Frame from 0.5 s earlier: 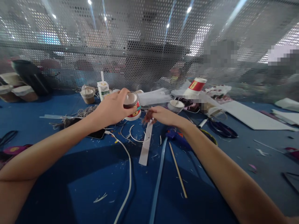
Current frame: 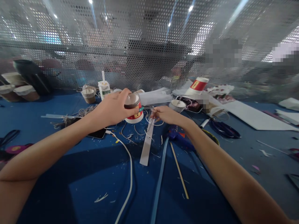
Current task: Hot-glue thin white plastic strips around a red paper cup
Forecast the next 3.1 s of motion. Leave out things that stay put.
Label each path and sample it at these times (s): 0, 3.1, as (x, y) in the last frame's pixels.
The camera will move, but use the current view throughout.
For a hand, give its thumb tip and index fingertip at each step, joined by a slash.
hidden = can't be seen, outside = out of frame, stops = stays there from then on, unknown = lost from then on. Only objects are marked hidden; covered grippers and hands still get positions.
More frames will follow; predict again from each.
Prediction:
red paper cup: (134, 109) (142, 131)
wide white strip: (148, 138) (159, 120)
grey yarn strand: (147, 109) (171, 106)
left hand: (139, 108)/(131, 96) (146, 135)/(146, 118)
right hand: (154, 119)/(153, 121) (172, 52)/(170, 58)

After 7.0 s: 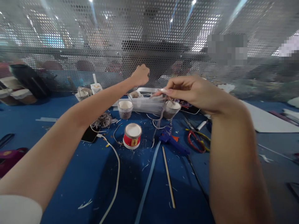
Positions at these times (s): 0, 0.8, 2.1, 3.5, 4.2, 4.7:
red paper cup: (132, 136) (130, 139) (133, 137) (129, 147) stops
blue hot glue gun: (172, 141) (172, 141) (189, 120) (169, 130) (171, 129) (174, 127)
grey yarn strand: (160, 118) (151, 125) hidden (145, 129) (149, 130) (143, 126)
left hand: (146, 77)/(149, 76) (134, 145)/(128, 122) (134, 136)/(136, 128) (121, 134)/(131, 122) (149, 125)/(145, 125) (137, 118)/(136, 116)
right hand: (160, 91)/(168, 97) (141, 111)/(152, 115) (174, 123)/(182, 125) (156, 130)/(160, 138) (157, 131)/(163, 138) (160, 128)/(165, 137)

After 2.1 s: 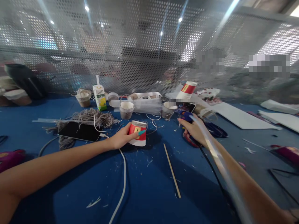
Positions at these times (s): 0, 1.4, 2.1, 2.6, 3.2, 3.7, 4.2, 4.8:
red paper cup: (138, 134) (136, 143) (136, 143) (136, 143) (138, 143) (129, 132) (134, 135) (134, 135)
blue hot glue gun: (187, 117) (171, 126) (173, 125) (176, 124) (176, 124) (180, 121) (166, 135) (163, 141)
left hand: (140, 132)/(139, 126) (131, 129)/(137, 119) (152, 123)/(148, 123) (140, 116)/(139, 115) (145, 149)/(140, 127) (136, 130)/(128, 123) (140, 136)/(133, 126) (141, 142)/(134, 126)
right hand: (175, 120)/(181, 122) (159, 127)/(162, 134) (161, 127)/(165, 134) (163, 124)/(168, 133) (165, 124)/(169, 134) (169, 123)/(171, 134) (156, 139)/(157, 140) (154, 143)/(157, 148)

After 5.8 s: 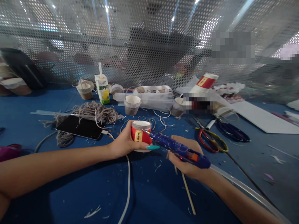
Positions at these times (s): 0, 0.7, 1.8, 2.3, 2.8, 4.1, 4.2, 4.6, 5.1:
red paper cup: (142, 136) (141, 135) (135, 129) (135, 129) (136, 130) stops
blue hot glue gun: (178, 149) (179, 147) (184, 134) (191, 147) stops
left hand: (150, 146)/(141, 126) (150, 144)/(141, 125) (146, 135)/(132, 121) (146, 134)/(133, 121) (146, 134)/(133, 122) (146, 135)/(134, 122) stops
right hand: (170, 148)/(177, 156) (172, 148)/(180, 154) (182, 142)/(188, 136) (173, 119)/(173, 117) unknown

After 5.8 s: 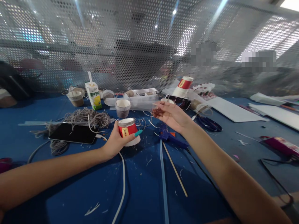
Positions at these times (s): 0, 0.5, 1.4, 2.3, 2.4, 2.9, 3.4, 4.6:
red paper cup: (129, 132) (128, 131) (129, 131) (128, 131) (128, 131) (129, 131) (134, 136) (136, 139)
left hand: (136, 133)/(126, 124) (136, 133)/(126, 123) (136, 134)/(126, 124) (137, 133)/(127, 124) (137, 133)/(127, 124) (137, 134)/(127, 124) (139, 141)/(130, 118) (129, 133)/(138, 124)
right hand: (157, 104)/(157, 104) (152, 119)/(149, 120) (148, 135)/(141, 122) (145, 123)/(145, 124) (144, 125)/(145, 124) (147, 123)/(148, 125) (151, 122)/(148, 120) (149, 124)/(150, 117)

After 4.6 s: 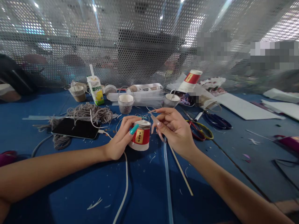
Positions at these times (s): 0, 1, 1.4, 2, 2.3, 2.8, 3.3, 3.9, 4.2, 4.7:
grey yarn strand: (149, 117) (155, 118) (156, 118) (151, 124) (147, 129) (145, 130) stops
left hand: (133, 130)/(143, 120) (130, 128)/(142, 121) (129, 128)/(142, 121) (129, 127)/(142, 122) (132, 129)/(142, 122) (138, 136)/(143, 123) (138, 135)/(143, 122) (138, 137)/(143, 121) (136, 136)/(143, 121) (136, 135)/(142, 122)
right hand: (155, 120)/(156, 112) (161, 114)/(158, 106) (166, 112)/(166, 130) (155, 120)/(159, 132) (149, 126)/(154, 138) (147, 129)/(155, 139) (146, 129)/(154, 140) (146, 129)/(154, 139) (146, 129)/(154, 139) (148, 128)/(153, 134)

